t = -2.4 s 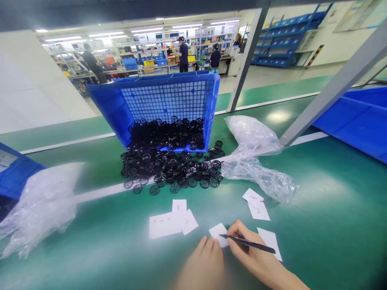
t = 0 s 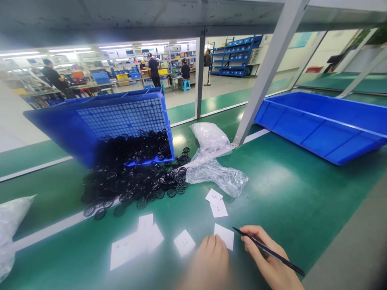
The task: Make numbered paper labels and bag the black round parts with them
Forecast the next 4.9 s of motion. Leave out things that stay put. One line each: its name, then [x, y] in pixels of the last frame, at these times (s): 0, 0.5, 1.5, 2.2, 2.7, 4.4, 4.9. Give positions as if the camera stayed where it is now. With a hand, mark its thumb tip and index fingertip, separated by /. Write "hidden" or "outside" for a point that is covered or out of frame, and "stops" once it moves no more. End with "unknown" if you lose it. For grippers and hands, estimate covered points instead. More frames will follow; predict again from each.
black pen: [268, 251] [250, 257] [254, 257] [248, 258] [208, 239] outside outside
paper label marked 22: [184, 242] [184, 242] [184, 242] [184, 242] [184, 242] outside outside
paper label marked 22: [224, 237] [221, 237] [222, 238] [225, 235] [216, 210] stops
paper label marked 8: [146, 222] [146, 222] [146, 222] [146, 222] [146, 222] outside hidden
paper label marked 2: [155, 238] [155, 238] [155, 238] [155, 238] [155, 238] outside hidden
long numbered paper strip: [127, 250] [127, 250] [127, 250] [127, 250] [127, 250] outside outside
left hand: [222, 255]/[222, 240] [221, 265]/[224, 251] [219, 266]/[224, 252] [224, 263]/[223, 255] outside outside outside
right hand: [244, 237]/[244, 233] [231, 245]/[233, 250] [236, 243]/[237, 250] [237, 246]/[229, 239] [202, 242]/[194, 236] outside outside

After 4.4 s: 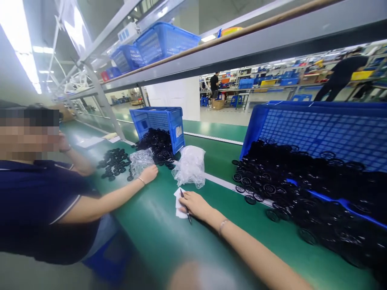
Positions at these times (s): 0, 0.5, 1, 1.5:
black pen: [186, 205] [221, 220] outside outside
long numbered paper strip: [209, 279] [219, 267] [241, 230] [245, 231]
left hand: [189, 247]/[188, 236] [188, 190]/[186, 176] [283, 251]/[279, 258] outside
right hand: [179, 209]/[183, 206] [219, 242]/[218, 236] outside outside

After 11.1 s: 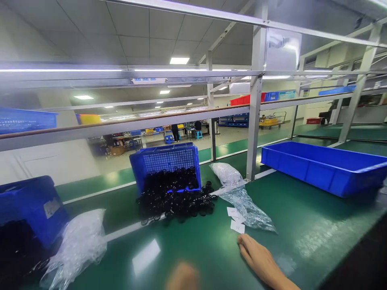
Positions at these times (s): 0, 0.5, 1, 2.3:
right hand: [242, 243]/[241, 247] [239, 244]/[239, 246] [177, 253]/[166, 250] [188, 226]/[183, 218]

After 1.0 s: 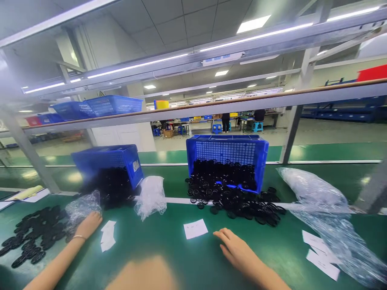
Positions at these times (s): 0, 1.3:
right hand: [226, 245]/[214, 236] [242, 227]/[236, 216]

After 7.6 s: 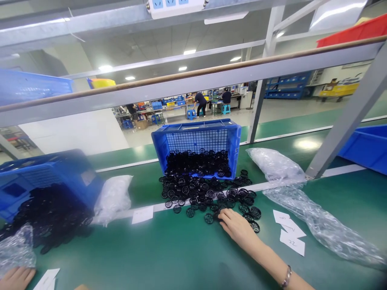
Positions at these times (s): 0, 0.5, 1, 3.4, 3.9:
black spoked round part: [218, 217] [223, 227] [233, 232] hidden hidden
right hand: [222, 222]/[219, 222] [228, 221]/[225, 223] [236, 226]/[231, 226] unknown

